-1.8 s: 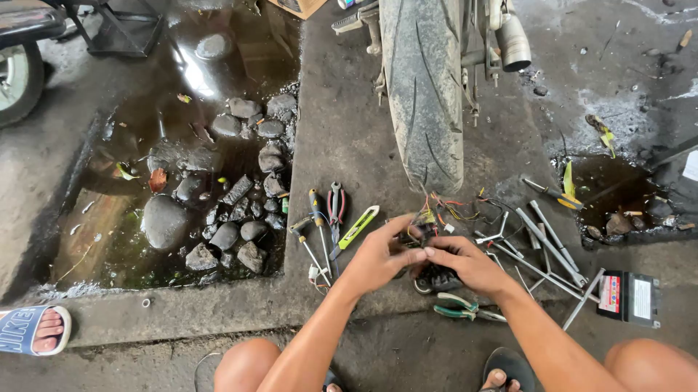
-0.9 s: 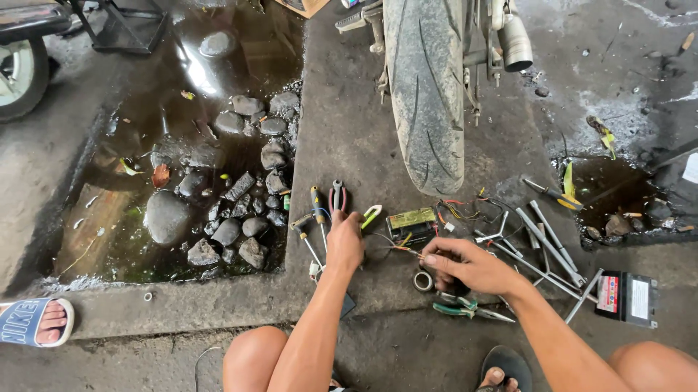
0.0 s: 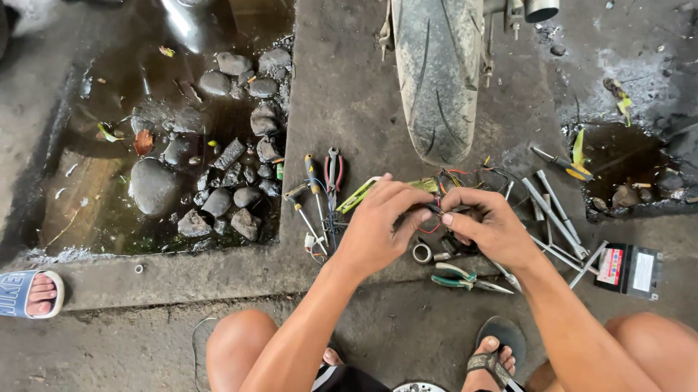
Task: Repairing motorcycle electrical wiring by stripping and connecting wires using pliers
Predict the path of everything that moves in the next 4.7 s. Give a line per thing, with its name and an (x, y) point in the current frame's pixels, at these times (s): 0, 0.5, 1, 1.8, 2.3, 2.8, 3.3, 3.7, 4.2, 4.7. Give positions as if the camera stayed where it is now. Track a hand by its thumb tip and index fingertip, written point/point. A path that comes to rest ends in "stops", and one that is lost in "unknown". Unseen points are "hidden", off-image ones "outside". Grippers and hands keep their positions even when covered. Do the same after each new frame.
small black LED light with wires: (458, 244) (457, 242) (468, 252) (491, 274) (491, 283) (492, 290) (464, 294) (462, 293) (479, 254) (404, 253)
left hand: (427, 213)/(431, 199) (418, 201)/(414, 216) (443, 251)/(426, 239) (446, 250)/(443, 277) (451, 264)/(439, 263) (446, 263)/(439, 270) (439, 251)/(424, 269) (428, 248)/(416, 264) (421, 253)/(396, 240) (339, 193)/(332, 193)
right hand: (442, 219)/(442, 220) (436, 216)/(432, 213) (444, 245)/(443, 251) (484, 250)/(474, 255) (449, 250)/(452, 262) (467, 257)/(469, 266) (457, 246)/(462, 262) (462, 247)/(468, 260) (460, 207)/(456, 218) (419, 252)/(418, 252)

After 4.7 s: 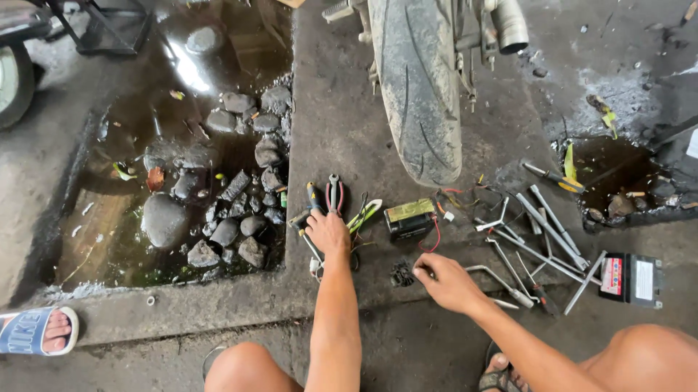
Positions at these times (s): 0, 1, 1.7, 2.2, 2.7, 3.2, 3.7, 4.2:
red-handled cutting pliers: (334, 194) (337, 189) (443, 203) (421, 237) (404, 244) (409, 246) (409, 244) (414, 242)
small black LED light with wires: (402, 274) (402, 277) (422, 256) (385, 263) (374, 260) (379, 251) (379, 247) (382, 247)
left hand: (339, 218)/(333, 218) (346, 204)/(335, 191) (425, 229)/(423, 217) (396, 220)/(399, 215) (385, 216)/(386, 212) (372, 206)/(371, 201) (378, 206)/(377, 197) (374, 204)/(377, 197)
right hand: (416, 273)/(416, 273) (406, 265)/(404, 260) (421, 216)/(414, 211) (423, 247)/(428, 194) (428, 254)/(421, 246) (438, 257)/(416, 237) (440, 254)/(416, 234) (438, 249)/(418, 239)

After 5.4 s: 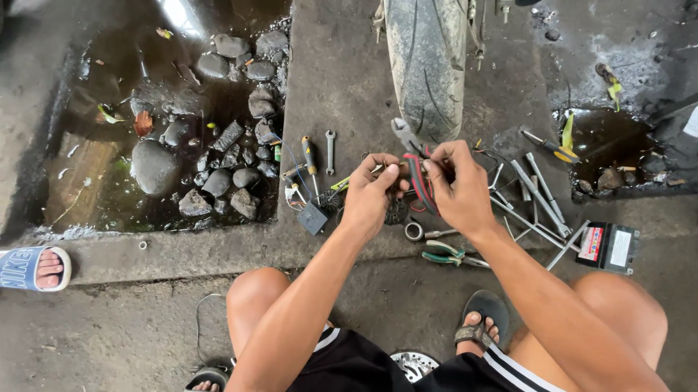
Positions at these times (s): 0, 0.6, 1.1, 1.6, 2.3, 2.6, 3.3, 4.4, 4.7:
red-handled cutting pliers: (417, 163) (414, 166) (422, 163) (418, 167) (417, 167) (420, 169) (424, 168) (417, 193) (400, 246)
small black LED light with wires: (396, 211) (394, 216) (377, 191) (377, 197) (371, 197) (369, 199) hidden hidden (382, 190)
left hand: (395, 167)/(396, 163) (405, 169)/(410, 163) (372, 147)/(378, 137) (375, 152)/(379, 146) (380, 150)/(385, 150) (380, 154)/(385, 151) (386, 156)/(386, 155) (392, 154)/(382, 129) (379, 163)/(381, 123)
right hand: (429, 164)/(437, 158) (405, 213)/(407, 173) (441, 195)/(420, 171) (438, 192)/(428, 177) (435, 191)/(427, 179) (444, 194)/(434, 180) (442, 187)/(432, 181) (433, 220)/(419, 206) (418, 265)/(415, 253)

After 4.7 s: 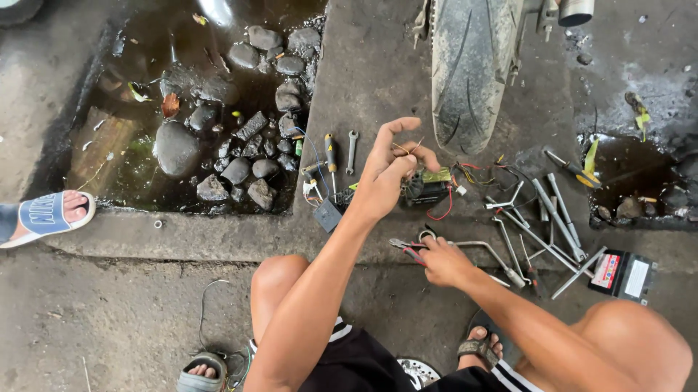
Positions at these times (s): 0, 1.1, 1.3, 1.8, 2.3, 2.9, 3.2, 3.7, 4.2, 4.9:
small black LED light with wires: (412, 191) (439, 197) hidden hidden hidden hidden hidden hidden hidden hidden
left hand: (412, 163)/(418, 124) (442, 182)/(450, 153) (436, 185)/(436, 180) (439, 198)/(440, 196) (447, 193)/(453, 192) (436, 180)/(437, 147) (433, 175)/(439, 162) (425, 164)/(435, 155) (433, 164)/(442, 159) (410, 160)/(415, 160)
right hand: (428, 271)/(426, 260) (466, 176)/(460, 175) (479, 171)/(473, 169) (444, 187)/(436, 185) (483, 149)/(478, 146) (454, 196)/(457, 172) (427, 213)/(428, 192) (492, 162)/(492, 139) (515, 158)/(513, 141) (502, 196)/(501, 167)

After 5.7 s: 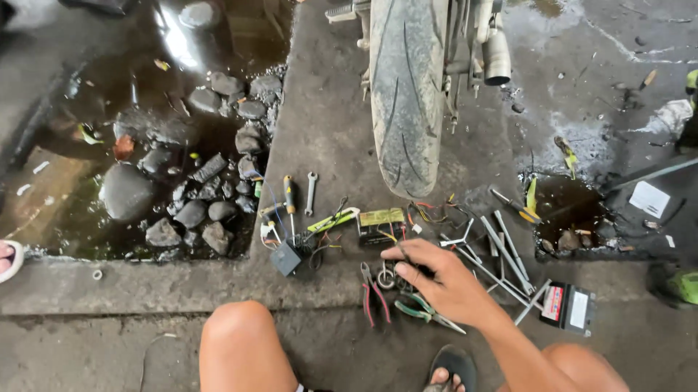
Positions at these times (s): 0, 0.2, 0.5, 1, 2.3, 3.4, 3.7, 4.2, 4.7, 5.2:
small black LED light with wires: (406, 281) (404, 266) hidden hidden (365, 261) (358, 260) (350, 264) (348, 269) stops
red battery lead wire: (396, 248) (396, 248) (396, 248) (396, 248) hidden hidden (396, 240) (386, 239) (369, 247) (369, 245)
right hand: (399, 260)/(384, 250) (396, 248)/(385, 236) (383, 245)/(385, 229) (407, 251)/(410, 253) (402, 232)/(402, 227) (381, 221)/(381, 218) (394, 222)/(396, 217) (382, 246)/(383, 236) (375, 252)/(375, 249) (376, 251)/(378, 247)

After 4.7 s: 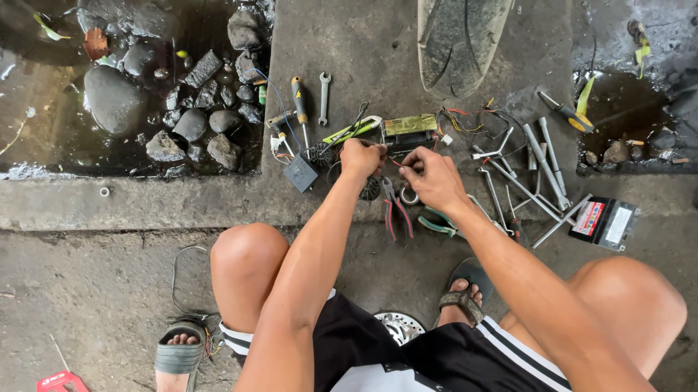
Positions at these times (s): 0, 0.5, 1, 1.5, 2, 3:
red battery lead wire: (399, 163) (400, 161) (400, 164) (404, 157) (408, 154) (408, 144)
right hand: (403, 170)/(402, 166) (405, 169)/(406, 164) (406, 171)/(405, 168) (407, 164)/(408, 160) (412, 161)/(414, 158) (412, 155)/(408, 145)

